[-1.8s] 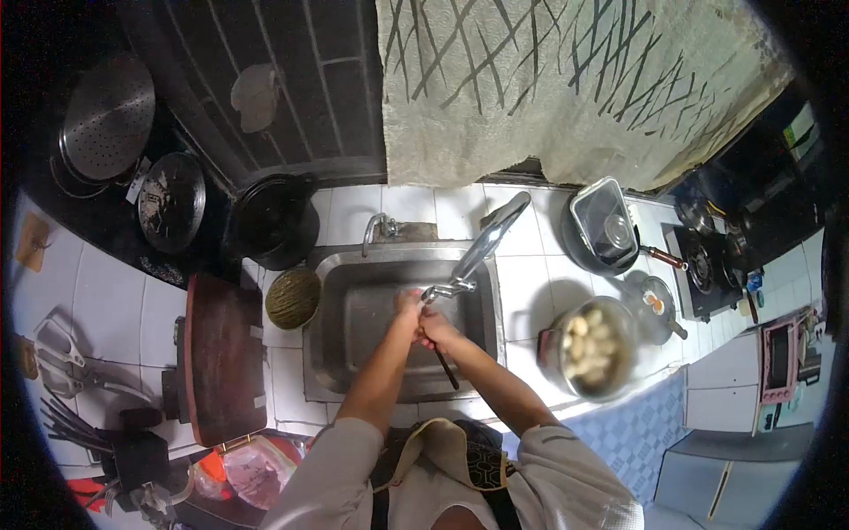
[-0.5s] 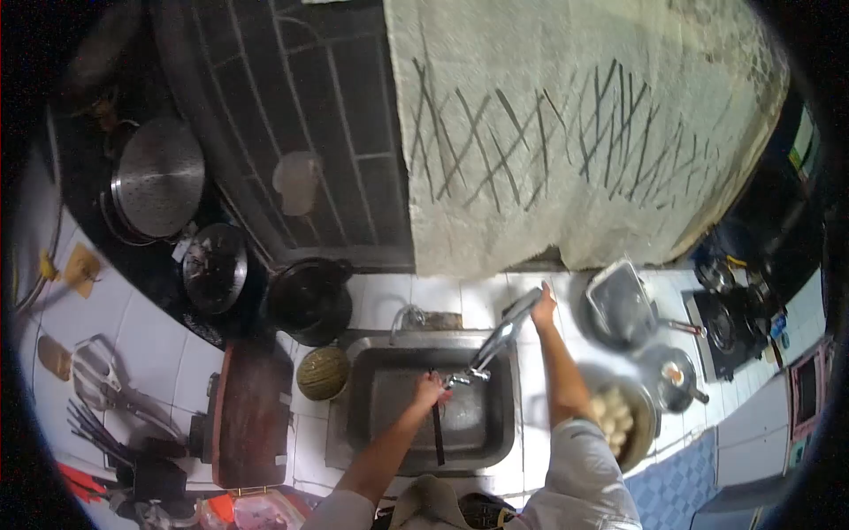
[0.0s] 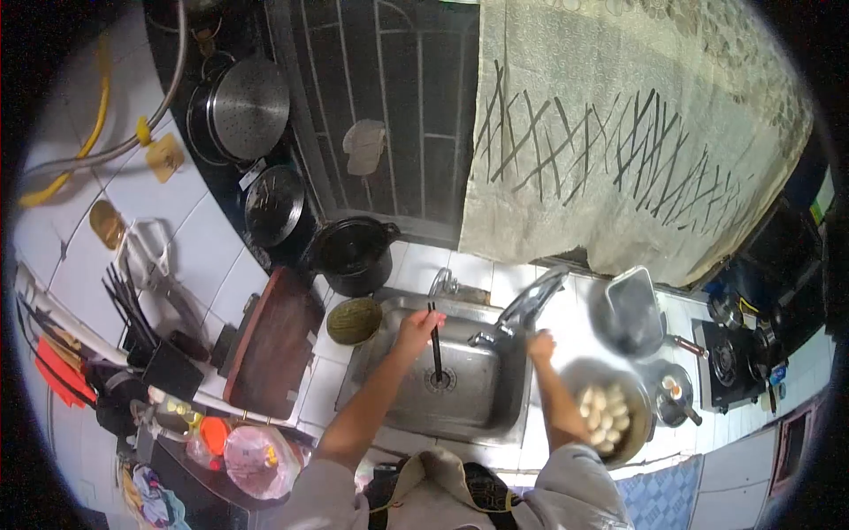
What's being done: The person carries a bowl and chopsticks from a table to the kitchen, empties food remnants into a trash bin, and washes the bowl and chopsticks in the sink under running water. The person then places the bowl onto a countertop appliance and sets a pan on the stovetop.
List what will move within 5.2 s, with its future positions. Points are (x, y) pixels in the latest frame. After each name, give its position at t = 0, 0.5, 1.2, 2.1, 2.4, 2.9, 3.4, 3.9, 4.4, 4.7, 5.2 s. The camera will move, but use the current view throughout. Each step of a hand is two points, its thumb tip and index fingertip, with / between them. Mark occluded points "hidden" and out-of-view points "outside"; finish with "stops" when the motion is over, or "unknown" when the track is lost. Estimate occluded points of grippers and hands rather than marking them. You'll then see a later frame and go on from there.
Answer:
black chopsticks: (435, 342) (420, 373) (411, 409) (429, 382) (429, 382) (435, 378) (438, 384) (370, 422) (86, 342) hidden hidden
left hand: (434, 314)/(442, 319) (433, 349)/(436, 349) (426, 376)/(438, 381) (431, 377)/(441, 381) (432, 377)/(442, 378) (431, 384)/(440, 386) (434, 391)/(445, 393) (382, 381)/(396, 389) (316, 408)/(328, 413) (321, 408)/(332, 410) (351, 342)/(348, 341)
right hand: (526, 340)/(541, 334) (443, 355)/(446, 342) (431, 354)/(427, 344) (441, 351)/(435, 343) (442, 351)/(434, 346) (476, 322)/(474, 334) (462, 342)/(462, 341) (376, 376)/(376, 382) (59, 259)/(64, 253) (97, 344)/(105, 339) (412, 410)/(418, 415)

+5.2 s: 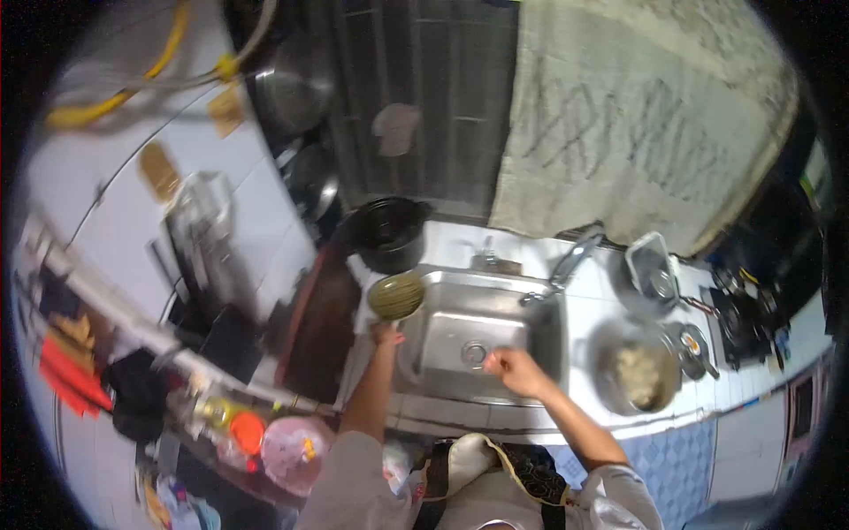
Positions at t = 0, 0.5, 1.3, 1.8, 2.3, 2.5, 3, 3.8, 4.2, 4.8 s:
green ribbed bowl: (395, 295) (414, 300) (510, 306) (489, 311) (499, 315) (491, 319) (493, 326) (500, 312) (508, 319) (505, 311)
left hand: (391, 320)/(386, 321) (396, 318)/(394, 314) (504, 326)/(495, 321) (473, 332)/(470, 323) (488, 334)/(486, 324) (482, 327)/(483, 324) (481, 319)/(474, 301) (519, 330)/(520, 329) (496, 328)/(496, 314) (490, 329)/(480, 312)
right hand: (488, 363)/(492, 369) (598, 272)/(592, 279) (528, 313)/(533, 304) (489, 346)/(487, 333) (498, 328)/(517, 304) (486, 322)/(501, 305) (500, 327)/(500, 325) (513, 328)/(506, 329) (522, 325)/(514, 329) (522, 323)/(525, 322)

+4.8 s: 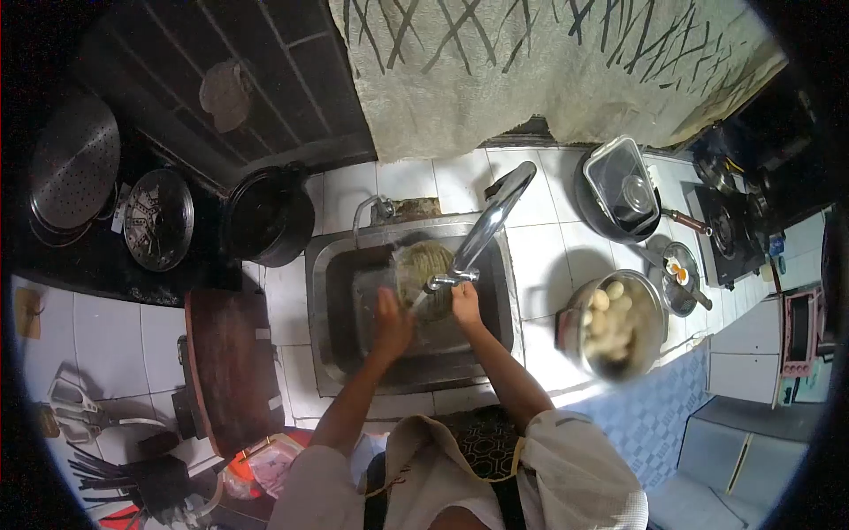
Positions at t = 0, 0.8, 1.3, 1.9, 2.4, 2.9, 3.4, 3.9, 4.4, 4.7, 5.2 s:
green ribbed bowl: (424, 276) (437, 299) (423, 309) (414, 360) (432, 429) (565, 470) (653, 481) (680, 456) (717, 409) (734, 399) (771, 391)
faucet lever handle: (494, 188) (494, 188) (511, 179) (516, 186) (516, 186) (516, 186) (516, 186) (516, 186) (516, 186) (516, 186) hidden
left hand: (408, 310)/(391, 290) (418, 303)/(409, 294) (408, 322)/(404, 310) (395, 370)/(399, 354) (417, 442)/(423, 433) (524, 470)/(532, 449) (654, 467)/(656, 461) (684, 430)/(683, 428) (705, 389)/(701, 391) (718, 382)/(713, 385) (743, 373)/(743, 380)
right hand: (451, 283)/(458, 275) (476, 255)/(482, 247) (527, 176)/(524, 167) (435, 322)/(428, 332) (454, 403)/(438, 394) (587, 470)/(589, 456) (660, 484)/(662, 475) (684, 471)/(684, 460) (718, 429)/(719, 420) (733, 419)/(732, 411) (770, 405)/(770, 400)

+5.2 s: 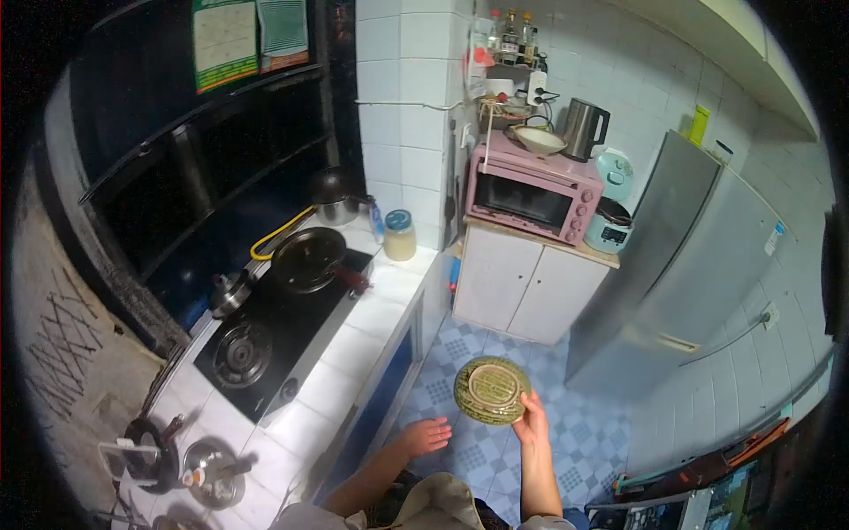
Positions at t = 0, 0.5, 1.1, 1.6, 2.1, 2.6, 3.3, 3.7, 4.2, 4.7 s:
green ribbed bowl: (492, 390) (534, 224) (512, 124) (541, 124) (531, 130) (537, 134) hidden hidden hidden hidden
left hand: (428, 422)/(446, 422) (488, 317)/(495, 322) (480, 235)/(487, 235) (497, 217)/(503, 221) (493, 228)/(498, 231) (452, 301)/(450, 300) (441, 497)/(432, 496) outside outside (139, 485)/(133, 495)
right hand: (523, 396)/(522, 382) (552, 229)/(558, 222) (516, 142)/(516, 132) (540, 136)/(536, 130) (537, 134)/(535, 129) (516, 164)/(516, 162) (421, 431)/(416, 433) (185, 448)/(184, 449) (128, 455)/(128, 451) (115, 442)/(113, 440)

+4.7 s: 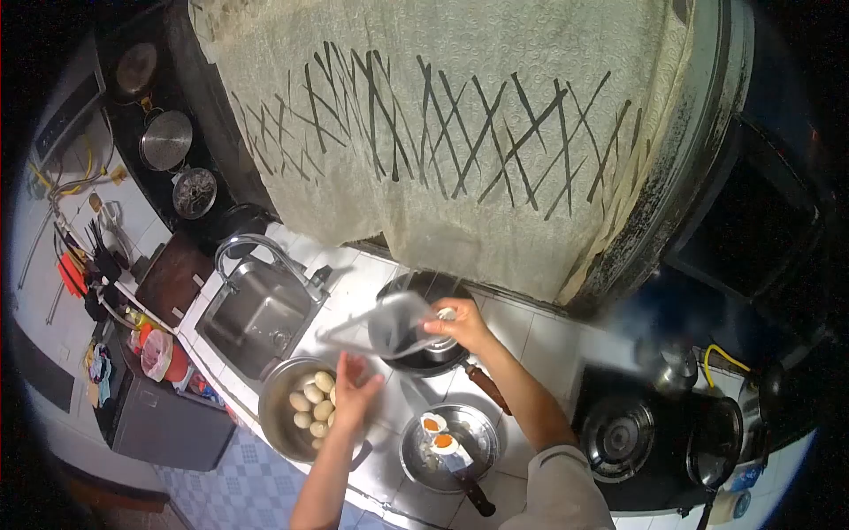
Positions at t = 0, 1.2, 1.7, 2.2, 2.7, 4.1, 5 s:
clear plastic container: (389, 330) (515, 231) (702, 517) (506, 521) (488, 496) (487, 509) (472, 494)
clear lid with white clips: (379, 327) (316, 529) outside outside outside (654, 479) (646, 471)
stainless steel cup: (440, 343) (440, 343) (440, 343) (440, 343) (440, 343) (440, 343) (428, 329)
left hand: (378, 376)/(353, 355) outside outside outside outside outside (346, 512)/(357, 507)
right hand: (427, 328)/(426, 316) (671, 293)/(698, 275) unknown

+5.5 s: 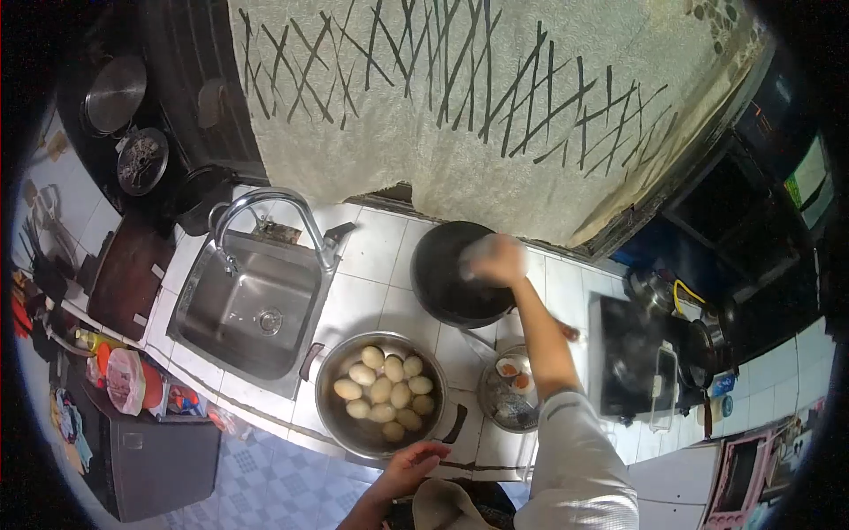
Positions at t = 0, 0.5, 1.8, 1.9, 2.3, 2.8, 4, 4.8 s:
stainless steel cup: (480, 258) (492, 259) outside outside outside hidden hidden hidden
left hand: (438, 460)/(445, 451) (449, 456)/(458, 447) outside outside outside (727, 497)/(724, 498) unknown
right hand: (478, 273)/(503, 236) (478, 267)/(513, 235) outside outside outside unknown

